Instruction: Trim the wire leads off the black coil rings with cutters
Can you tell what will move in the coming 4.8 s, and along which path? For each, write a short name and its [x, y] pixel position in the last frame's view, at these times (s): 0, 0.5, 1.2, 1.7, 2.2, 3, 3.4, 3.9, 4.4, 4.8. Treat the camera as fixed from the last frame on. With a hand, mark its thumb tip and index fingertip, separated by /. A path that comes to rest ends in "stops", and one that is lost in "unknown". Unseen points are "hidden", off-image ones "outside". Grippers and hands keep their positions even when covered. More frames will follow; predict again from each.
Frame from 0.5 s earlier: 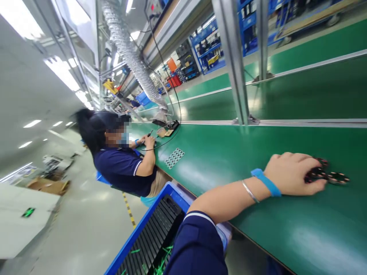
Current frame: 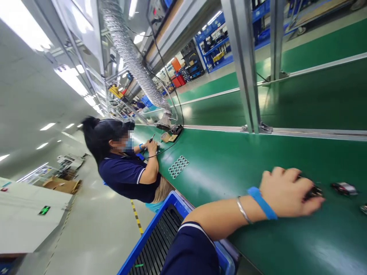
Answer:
bunch of short-lead coil rings: [311, 191] [216, 146] stops
left hand: [318, 201]/[306, 189] [220, 144]/[216, 143] [344, 194]/[357, 182] [276, 158]/[273, 155] unknown

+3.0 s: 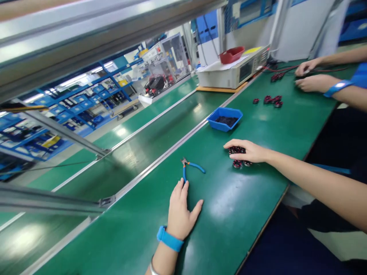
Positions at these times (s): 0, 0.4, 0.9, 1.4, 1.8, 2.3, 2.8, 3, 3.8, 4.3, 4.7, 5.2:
blue-handled wire cutters: [188, 167] [188, 167] [189, 168] [183, 181] [176, 196] [174, 202] [175, 198] [179, 185] [178, 181] [178, 194] [178, 182] [176, 184]
bunch of long-lead coil rings: [240, 157] [207, 237] stops
black coil ring with copper windings: hidden [199, 214] [176, 214] [163, 210] [172, 209] [168, 209] [170, 210] [172, 210] [178, 216] [167, 212] [168, 213] [174, 215]
left hand: [199, 198]/[189, 181] [200, 223]/[187, 204] [183, 215]/[176, 215] [170, 212]/[166, 205] [178, 212]/[171, 205] [175, 214]/[168, 203] [177, 214]/[170, 203] [179, 214]/[172, 205] [186, 221]/[178, 217] [175, 216]/[168, 212] [176, 215]/[168, 214] [184, 219]/[174, 218]
right hand: [228, 157]/[224, 150] [196, 191]/[191, 176] [191, 181]/[188, 162] unknown

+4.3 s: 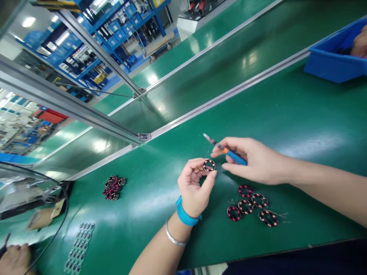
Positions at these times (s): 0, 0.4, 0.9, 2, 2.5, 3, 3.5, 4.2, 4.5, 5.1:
blue-handled wire cutters: [227, 151] [234, 135] [228, 138] hidden [245, 154] [252, 127] [232, 143] [233, 136] [226, 142] [228, 141]
black coil ring with copper windings: [209, 165] [210, 166] [216, 171] [211, 175] [207, 169] [170, 159] stops
black coil ring with pink windings: [235, 161] [235, 161] [235, 161] [235, 161] [235, 161] [233, 161] [218, 160] [217, 164] stops
left hand: [216, 172]/[208, 165] [216, 171]/[206, 167] [225, 178]/[214, 173] [226, 180]/[216, 166] [212, 172]/[207, 163] [233, 169]/[241, 147] [231, 159]/[221, 157] [230, 159]/[216, 163] [224, 158]/[215, 163] [225, 158]/[216, 165]
right hand: [222, 164]/[217, 154] [222, 157]/[220, 143] [218, 152]/[219, 142] unknown

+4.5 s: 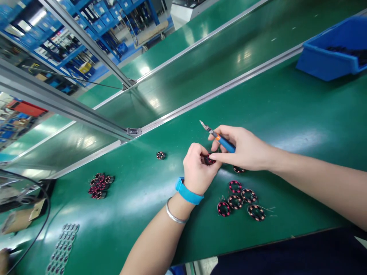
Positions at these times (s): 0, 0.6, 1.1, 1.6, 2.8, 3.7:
blue-handled wire cutters: [219, 138] [221, 137] [219, 140] [222, 138] [237, 158] [229, 161]
black coil ring with pink windings: [208, 159] [210, 160] [212, 161] [209, 158] [209, 174] [207, 171]
left hand: [217, 155]/[207, 160] [218, 154]/[208, 161] [218, 155]/[209, 163] [219, 153]/[206, 158] [221, 180]/[211, 167] [218, 174]/[208, 165]
right hand: [212, 156]/[213, 143] [212, 153]/[211, 140] [213, 154]/[210, 144] [214, 152]/[213, 141] [237, 169]/[232, 170] [230, 172]/[235, 173]

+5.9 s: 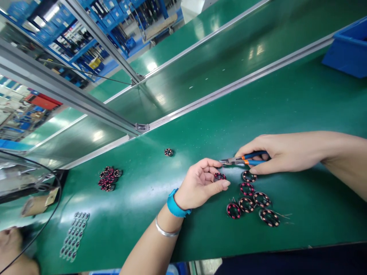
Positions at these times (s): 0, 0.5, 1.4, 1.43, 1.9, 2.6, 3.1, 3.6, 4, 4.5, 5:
blue-handled wire cutters: [245, 160] [251, 148] [262, 126] [263, 125] [257, 134] [246, 156] [246, 160] [246, 160] [247, 157] [245, 162] [245, 163]
black coil ring with pink windings: [220, 178] [213, 167] [174, 149] stops
black coil ring with copper windings: [249, 176] [249, 176] [249, 176] [249, 176] [212, 159] [210, 161] [213, 165] [213, 166] [214, 167] [216, 169] [216, 170]
left hand: [233, 186]/[221, 168] [219, 172]/[211, 159] [257, 185]/[276, 164] [261, 186]/[281, 167] [227, 162]/[215, 155] [226, 167]/[212, 158] [227, 172]/[217, 161] [227, 173]/[218, 161] [228, 174]/[213, 158] [232, 176]/[218, 166] [233, 177]/[219, 167]

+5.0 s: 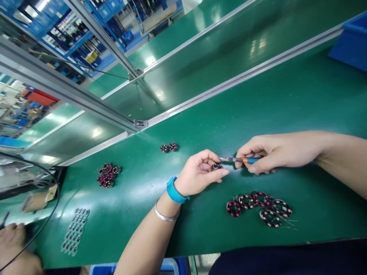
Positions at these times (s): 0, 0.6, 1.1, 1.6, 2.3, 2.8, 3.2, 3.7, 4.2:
blue-handled wire cutters: [246, 160] [249, 133] [250, 129] [228, 150] [227, 148] [229, 148] [232, 144] [253, 158] [248, 164]
black coil ring with copper windings: [216, 167] [203, 156] [174, 151] stops
black coil ring with pink windings: [233, 209] [233, 209] [229, 197] [217, 165] [219, 166] stops
left hand: [234, 173]/[219, 164] [208, 159]/[206, 150] [239, 204]/[229, 193] [228, 172]/[213, 161] [234, 174]/[212, 157] [232, 175]/[212, 155] [232, 172]/[211, 156] [231, 176]/[216, 160] [231, 176]/[218, 161]
right hand: [249, 178]/[242, 173] [243, 146]/[238, 142] [244, 142]/[239, 138] [223, 165]/[221, 156] [219, 159]/[221, 151] [224, 162]/[225, 154] [223, 157]/[225, 147] [252, 176]/[246, 170] [249, 182]/[245, 177]

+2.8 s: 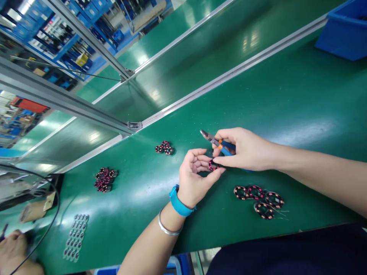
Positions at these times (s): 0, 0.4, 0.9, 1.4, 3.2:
blue-handled wire cutters: [221, 145] [224, 141] [244, 154] [240, 160] hidden
black coil ring with pink windings: [213, 165] [212, 164] [212, 165] [212, 166] [176, 153]
black coil ring with copper windings: [240, 192] [240, 192] [240, 192] [240, 192] [209, 162]
left hand: [226, 171]/[206, 153] [225, 169]/[205, 154] [224, 173]/[210, 158] [224, 172]/[212, 158] [223, 166]/[201, 150]
right hand: [217, 159]/[218, 151] [216, 154]/[218, 144] [244, 171]/[238, 165] [241, 177]/[238, 173] unknown

